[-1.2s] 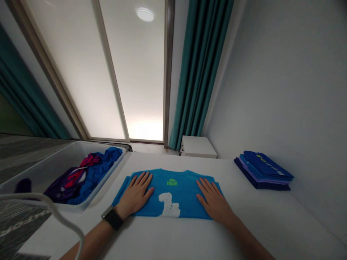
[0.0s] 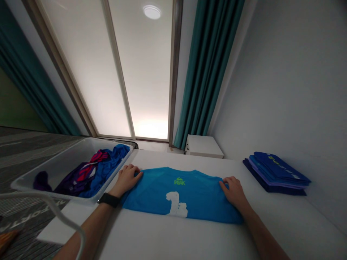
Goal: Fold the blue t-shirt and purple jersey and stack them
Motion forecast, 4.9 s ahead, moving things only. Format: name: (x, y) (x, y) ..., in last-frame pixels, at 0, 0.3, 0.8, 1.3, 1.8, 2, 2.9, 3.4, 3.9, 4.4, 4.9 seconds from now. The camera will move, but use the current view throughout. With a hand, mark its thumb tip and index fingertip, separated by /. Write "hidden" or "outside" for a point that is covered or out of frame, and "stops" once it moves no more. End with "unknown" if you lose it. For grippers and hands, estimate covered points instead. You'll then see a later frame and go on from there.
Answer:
left hand: (142, 172)/(139, 174) (142, 170)/(142, 169) (142, 172)/(144, 168) (135, 178)/(133, 178) (142, 173)/(142, 174) (142, 172)/(143, 175) (168, 190)/(168, 188) (167, 181)/(168, 176) (160, 179)/(156, 180) (152, 171)/(149, 173) (148, 171)/(144, 176)
right hand: (221, 182)/(222, 184) (222, 180)/(221, 178) (223, 183)/(218, 178) (230, 194)/(228, 196) (220, 181)/(217, 183) (218, 179)/(219, 187) (196, 192)/(193, 191) (198, 183)/(195, 184) (202, 186)/(203, 187) (205, 179)/(208, 183) (212, 178)/(216, 184)

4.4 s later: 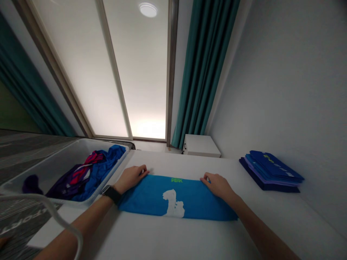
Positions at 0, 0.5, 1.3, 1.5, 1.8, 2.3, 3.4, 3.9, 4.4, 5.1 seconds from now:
light blue t-shirt: (176, 197) (175, 197) (176, 197) (176, 197) (182, 194) (185, 195) (185, 199) (186, 200) (187, 198) (185, 202)
left hand: (148, 172)/(146, 174) (145, 172)/(141, 177) (179, 179)/(176, 180) (174, 176)/(172, 179) (160, 181)/(159, 183) (155, 193)/(152, 199) (175, 203)/(173, 202) (168, 201)/(171, 196) (158, 211)/(163, 210) (143, 241)/(147, 234)
right hand: (202, 178)/(205, 182) (209, 177)/(213, 183) (185, 193)/(187, 180) (186, 193)/(187, 179) (192, 186)/(189, 174) (195, 177)/(197, 168) (187, 188)/(180, 188) (178, 183)/(177, 185) (177, 178)/(172, 177) (172, 192)/(168, 190)

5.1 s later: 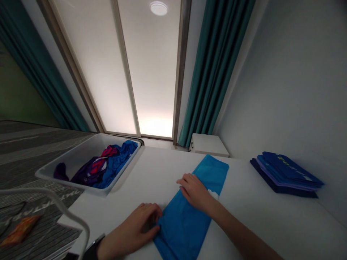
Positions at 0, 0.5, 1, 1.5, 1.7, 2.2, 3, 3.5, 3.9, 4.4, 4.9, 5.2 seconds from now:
left hand: (157, 228)/(161, 222) (156, 226)/(159, 230) (157, 232)/(162, 226) (159, 227)/(163, 222) (155, 230)/(163, 224) (154, 223)/(156, 228) (151, 226)/(159, 224) (154, 213)/(153, 219) (157, 215)/(153, 223) (157, 217)/(152, 226) (156, 214)/(155, 220) (174, 214)/(182, 198)
right hand: (182, 186)/(178, 184) (164, 252)/(164, 230) (171, 236)/(168, 241) (173, 245)/(165, 232) (179, 237)/(168, 225) (175, 250)/(170, 250) outside/(158, 227) outside/(154, 239) outside/(154, 240) outside/(156, 243) (173, 236)/(163, 217) (182, 198)/(181, 182)

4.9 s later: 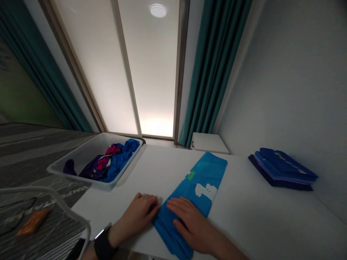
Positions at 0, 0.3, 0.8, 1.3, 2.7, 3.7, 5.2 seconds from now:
light blue t-shirt: (198, 188) (199, 187) (197, 189) (198, 185) (195, 183) (194, 180) (195, 179)
left hand: (158, 205)/(157, 210) (175, 204)/(182, 190) (187, 204)/(194, 188) (193, 204)/(197, 188) (181, 187)/(187, 176) (186, 157)/(187, 150) (184, 177)/(186, 163)
right hand: (174, 222)/(165, 206) (183, 191)/(181, 177) (190, 177)/(187, 167) (194, 167)/(196, 159) (182, 165)/(182, 157) unknown

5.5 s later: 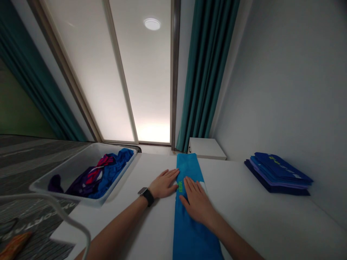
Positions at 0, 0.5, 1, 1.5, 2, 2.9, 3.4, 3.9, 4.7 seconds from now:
left hand: (178, 186)/(181, 171) (178, 199)/(181, 179) (178, 212)/(182, 187) (179, 208)/(182, 184) (180, 215)/(187, 196) outside (186, 245)/(191, 243) (185, 233)/(187, 233) (185, 189)/(182, 191)
right hand: (180, 195)/(184, 179) (174, 223)/(177, 198) (178, 238)/(179, 207) (177, 232)/(180, 201) (184, 232)/(183, 204) outside (195, 238)/(192, 238) (210, 246)/(198, 239) (196, 192)/(193, 191)

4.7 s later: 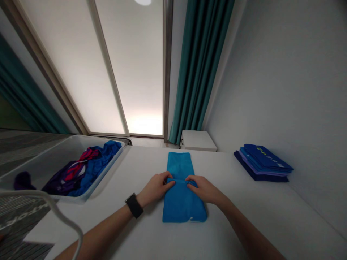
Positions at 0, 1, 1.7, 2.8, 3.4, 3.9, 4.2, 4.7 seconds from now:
left hand: (175, 182)/(173, 184) (169, 179)/(169, 183) (183, 213)/(189, 192) (179, 205)/(182, 186) (182, 209)/(185, 188) (181, 208)/(182, 187) (182, 209)/(181, 188) (183, 212)/(184, 188)
right hand: (187, 184)/(184, 183) (188, 184)/(186, 185) (188, 179)/(184, 179) (190, 180)/(183, 179) (194, 181)/(185, 176) (184, 203)/(179, 188) (184, 204)/(182, 187) (200, 195)/(195, 183)

